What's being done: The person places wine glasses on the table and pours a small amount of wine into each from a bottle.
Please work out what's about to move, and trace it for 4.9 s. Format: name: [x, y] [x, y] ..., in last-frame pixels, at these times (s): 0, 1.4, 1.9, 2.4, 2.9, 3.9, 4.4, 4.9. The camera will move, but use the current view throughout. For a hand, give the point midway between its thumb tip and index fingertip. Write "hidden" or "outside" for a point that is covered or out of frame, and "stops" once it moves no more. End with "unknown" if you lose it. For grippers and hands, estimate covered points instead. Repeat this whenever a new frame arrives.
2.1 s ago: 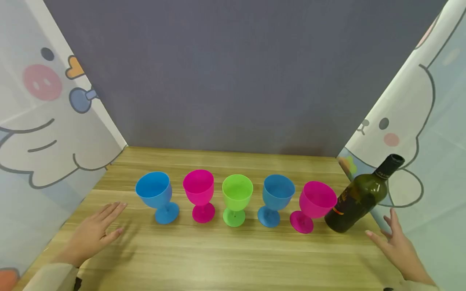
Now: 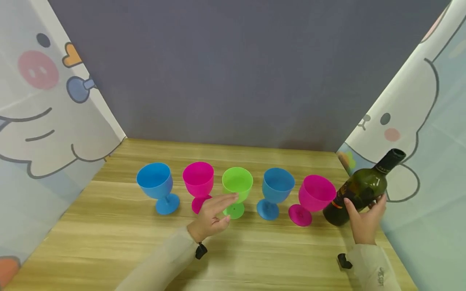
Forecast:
left hand: [235, 211] [315, 201] [323, 204] [318, 196] [319, 192] [318, 187] [319, 189] [321, 192]
right hand: [372, 196] [380, 190] [378, 192] [375, 189] [383, 188] [377, 188] stops

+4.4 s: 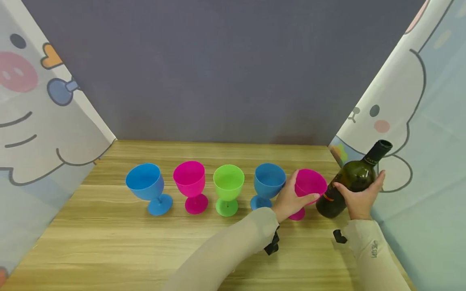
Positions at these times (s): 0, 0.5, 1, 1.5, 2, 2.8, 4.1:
dark green wine bottle: [352, 181] [352, 181] [351, 179] [350, 178] [349, 180] [349, 179] [379, 184]
right hand: [366, 177] [365, 177] [365, 178] [362, 183] [358, 182] [358, 183] [387, 183]

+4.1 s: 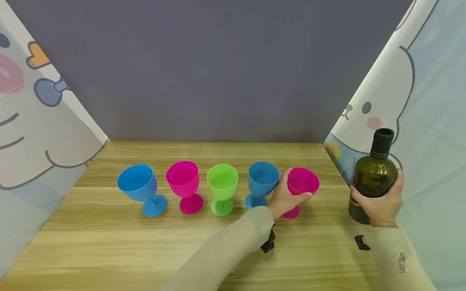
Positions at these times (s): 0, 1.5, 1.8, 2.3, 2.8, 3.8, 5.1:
dark green wine bottle: [373, 180] [384, 190] [385, 192] [387, 196] [390, 198] [389, 193] [384, 198]
right hand: [381, 180] [393, 192] [393, 193] [388, 198] [387, 197] [385, 192] [376, 196]

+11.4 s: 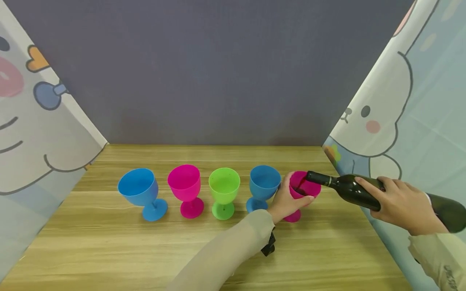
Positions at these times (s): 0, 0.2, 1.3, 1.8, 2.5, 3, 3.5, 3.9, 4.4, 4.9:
dark green wine bottle: [384, 197] [384, 197] [362, 198] [357, 198] [355, 195] [355, 195] [355, 195] [352, 193] [345, 188] [345, 184]
left hand: [308, 186] [307, 186] [305, 183] [301, 194] [276, 220] [264, 216] [255, 210] [256, 197] [258, 181] [261, 176]
right hand: [372, 195] [372, 196] [360, 196] [355, 195] [357, 194] [357, 194] [356, 194] [351, 192] [343, 187] [344, 180]

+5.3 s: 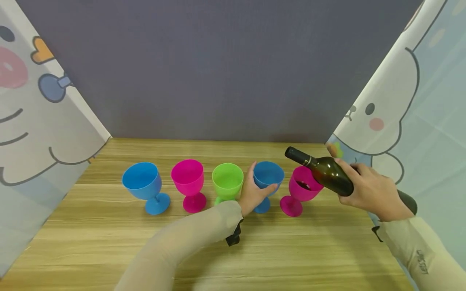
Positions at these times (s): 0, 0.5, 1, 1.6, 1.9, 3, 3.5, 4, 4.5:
right hand: [344, 178] [340, 173] [338, 174] [338, 175] [336, 176] [333, 177] [332, 176] stops

